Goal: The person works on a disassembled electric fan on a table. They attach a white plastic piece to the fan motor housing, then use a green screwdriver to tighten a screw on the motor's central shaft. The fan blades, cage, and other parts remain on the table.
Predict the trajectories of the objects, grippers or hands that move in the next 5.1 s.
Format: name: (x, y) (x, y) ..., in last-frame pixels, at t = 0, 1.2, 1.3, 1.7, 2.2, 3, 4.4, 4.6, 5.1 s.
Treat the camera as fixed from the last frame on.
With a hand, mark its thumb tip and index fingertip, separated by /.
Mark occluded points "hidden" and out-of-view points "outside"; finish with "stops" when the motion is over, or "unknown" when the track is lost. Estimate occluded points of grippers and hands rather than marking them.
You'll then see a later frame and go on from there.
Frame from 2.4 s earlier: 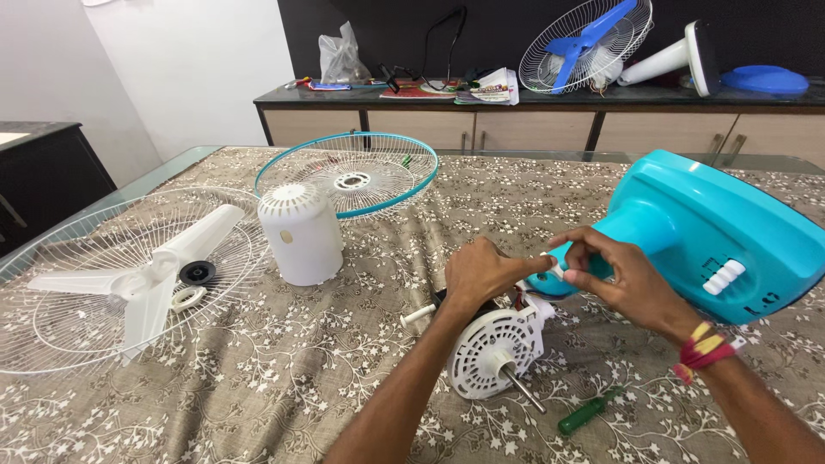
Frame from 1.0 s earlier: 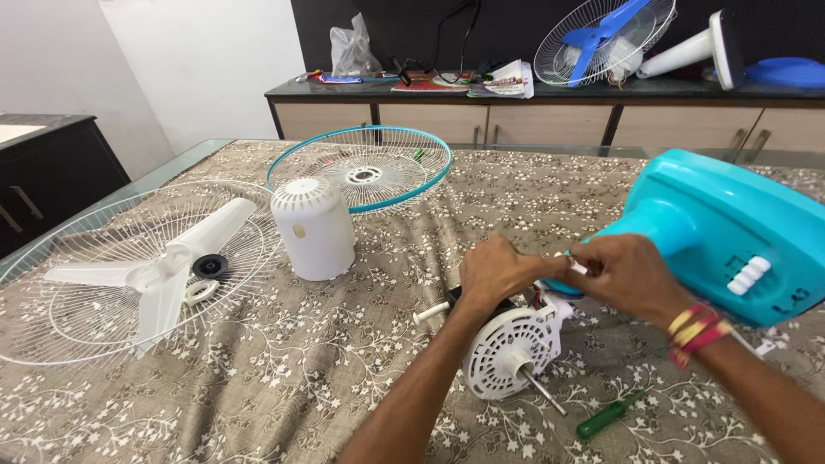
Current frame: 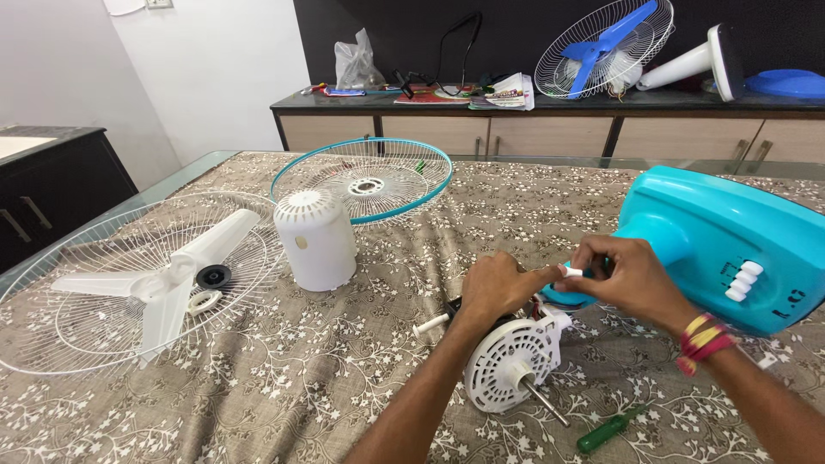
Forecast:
teal fan base with neck: (717, 250) (715, 252) (714, 251) (718, 253) (702, 250) (720, 254) (787, 284) (793, 281) (784, 267)
fan motor with white perforated plate: (513, 360) (511, 360) (511, 360) (511, 361) (514, 360) (512, 359) (476, 315) (478, 289) (479, 272)
left hand: (561, 274)/(517, 299) (559, 306)/(540, 286) (560, 305)/(541, 286) (559, 306)/(540, 286) (521, 256)/(523, 254) (544, 276)/(542, 271) (479, 257)/(490, 262) (463, 242)/(482, 260) (422, 228)/(464, 244)
right hand: (560, 286)/(583, 278) (559, 277)/(558, 268) (558, 277)/(558, 269) (560, 276)/(561, 271) (573, 305)/(578, 247) (633, 303)/(580, 253) (619, 318)/(599, 287) (652, 333)/(627, 305) (583, 332)/(577, 264)

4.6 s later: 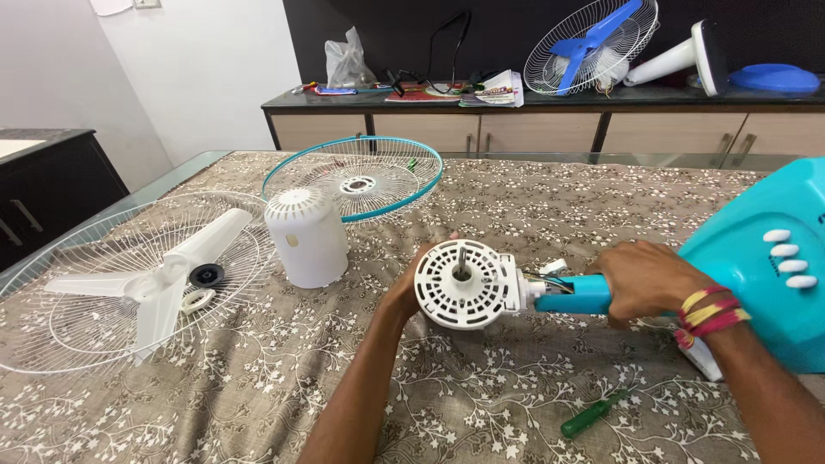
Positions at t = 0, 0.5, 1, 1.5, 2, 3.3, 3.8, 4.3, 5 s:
teal fan base with neck: (761, 271) (749, 257) (751, 258) (737, 264) (732, 264) (686, 258) stops
fan motor with white perforated plate: (464, 285) (465, 267) (466, 273) stops
green screwdriver: (590, 415) (590, 415) (590, 415) (590, 415) (590, 415) (566, 275) (497, 198) (497, 199) (495, 205)
left hand: (448, 238)/(467, 256) (408, 226)/(450, 240) (433, 238)/(458, 250) (433, 240)/(456, 247) (435, 241)/(456, 248) (452, 239)/(471, 228) (458, 253)/(464, 244) stops
right hand: (631, 324)/(608, 297) (565, 324)/(559, 258) (567, 327)/(563, 266) (536, 306)/(542, 242) (540, 307)/(541, 247) (574, 293)/(544, 260) (500, 208)/(488, 157) (500, 213)/(486, 163) (494, 211)/(487, 163)

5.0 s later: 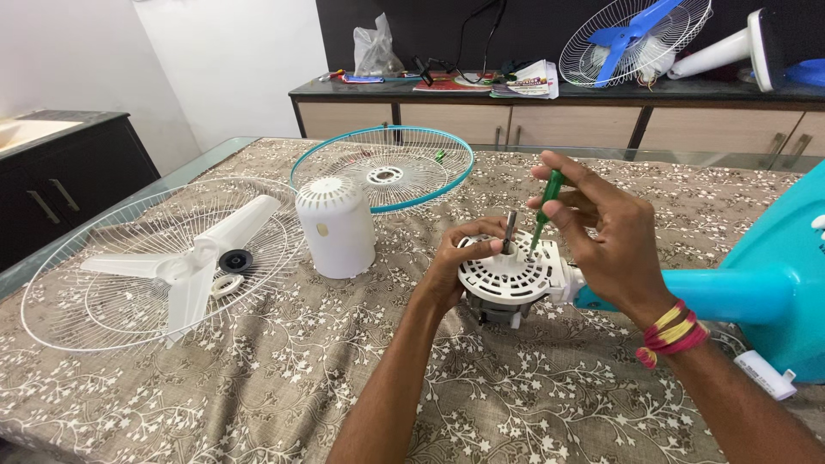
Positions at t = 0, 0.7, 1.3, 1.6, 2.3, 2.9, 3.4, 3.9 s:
right hand: (544, 208)/(541, 156) (549, 199)/(542, 168) (555, 193)/(553, 156) (566, 187)/(549, 164) (552, 191)/(543, 168) (550, 199)/(554, 169) (551, 193)/(556, 174) (553, 192)/(565, 178)

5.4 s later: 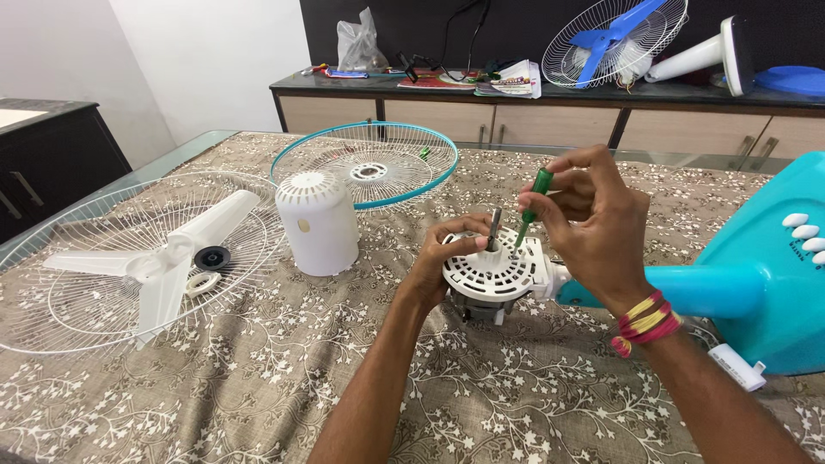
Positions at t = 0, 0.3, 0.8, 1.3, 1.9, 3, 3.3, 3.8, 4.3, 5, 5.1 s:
green screwdriver: (532, 202) (541, 204) (519, 219) (512, 221) (502, 229) (504, 226) (504, 232) (501, 242) (491, 248) (504, 230) (506, 231)
left hand: (482, 248)/(487, 240) (482, 246)/(487, 239) (482, 247)/(488, 238) (482, 246)/(489, 235) (483, 247)/(491, 238) (489, 330)/(478, 236) (507, 314)/(474, 225) (509, 304)/(472, 227) stops
right hand: (524, 194)/(547, 165) (510, 207)/(537, 176) (503, 215)/(512, 181) (495, 222)/(500, 180) (492, 227)/(488, 185) (487, 237)/(491, 173) (489, 245)/(493, 196) (499, 248)/(480, 213) (486, 261)/(463, 214) (500, 235)/(489, 199) (500, 236)/(485, 205)

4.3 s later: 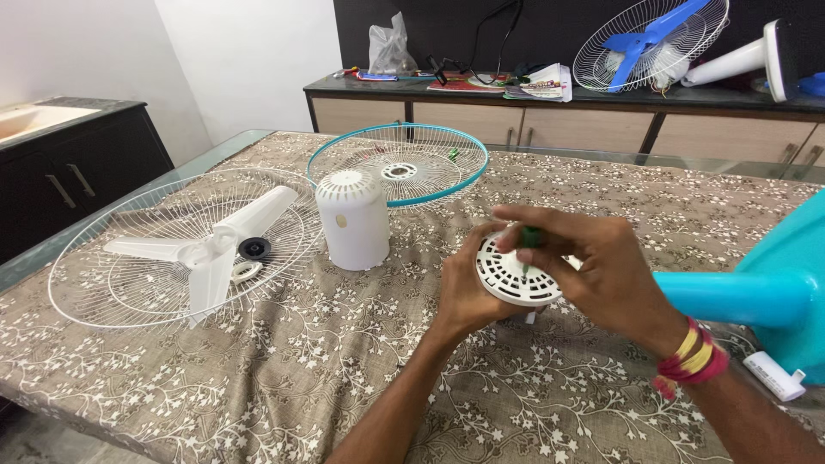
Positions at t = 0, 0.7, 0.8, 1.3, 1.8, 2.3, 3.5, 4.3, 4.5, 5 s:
green screwdriver: (530, 244) (543, 227) (544, 228) (537, 234) (551, 229) (542, 223) (590, 197) (551, 186) (558, 185) (551, 190)
right hand: (524, 256)/(503, 210) (538, 232)/(529, 197) (538, 233)/(524, 202) (530, 247)/(519, 203) (533, 245)/(525, 194) (543, 230)/(526, 183) (579, 199)/(589, 152) (541, 195)/(549, 159) (545, 193)/(553, 155) (541, 200)/(543, 165)

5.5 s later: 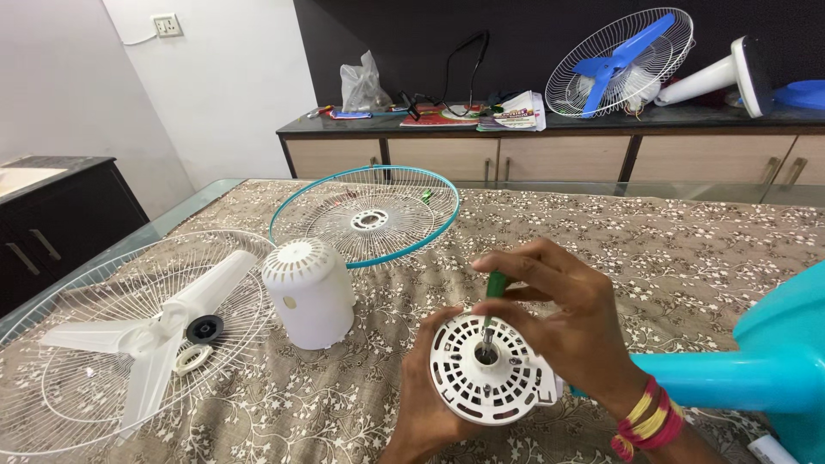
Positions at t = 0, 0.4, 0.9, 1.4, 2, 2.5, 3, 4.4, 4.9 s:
green screwdriver: (492, 294) (483, 289) (490, 290) (485, 290) (500, 285) (505, 283) (493, 287) (488, 301) (489, 297)
right hand: (478, 314)/(474, 259) (484, 301)/(462, 249) (482, 302)/(469, 255) (483, 291)/(463, 262) (492, 292)/(471, 251) (489, 290)/(487, 231) (486, 285)/(484, 261) (492, 302)/(467, 264) (477, 306)/(468, 270)

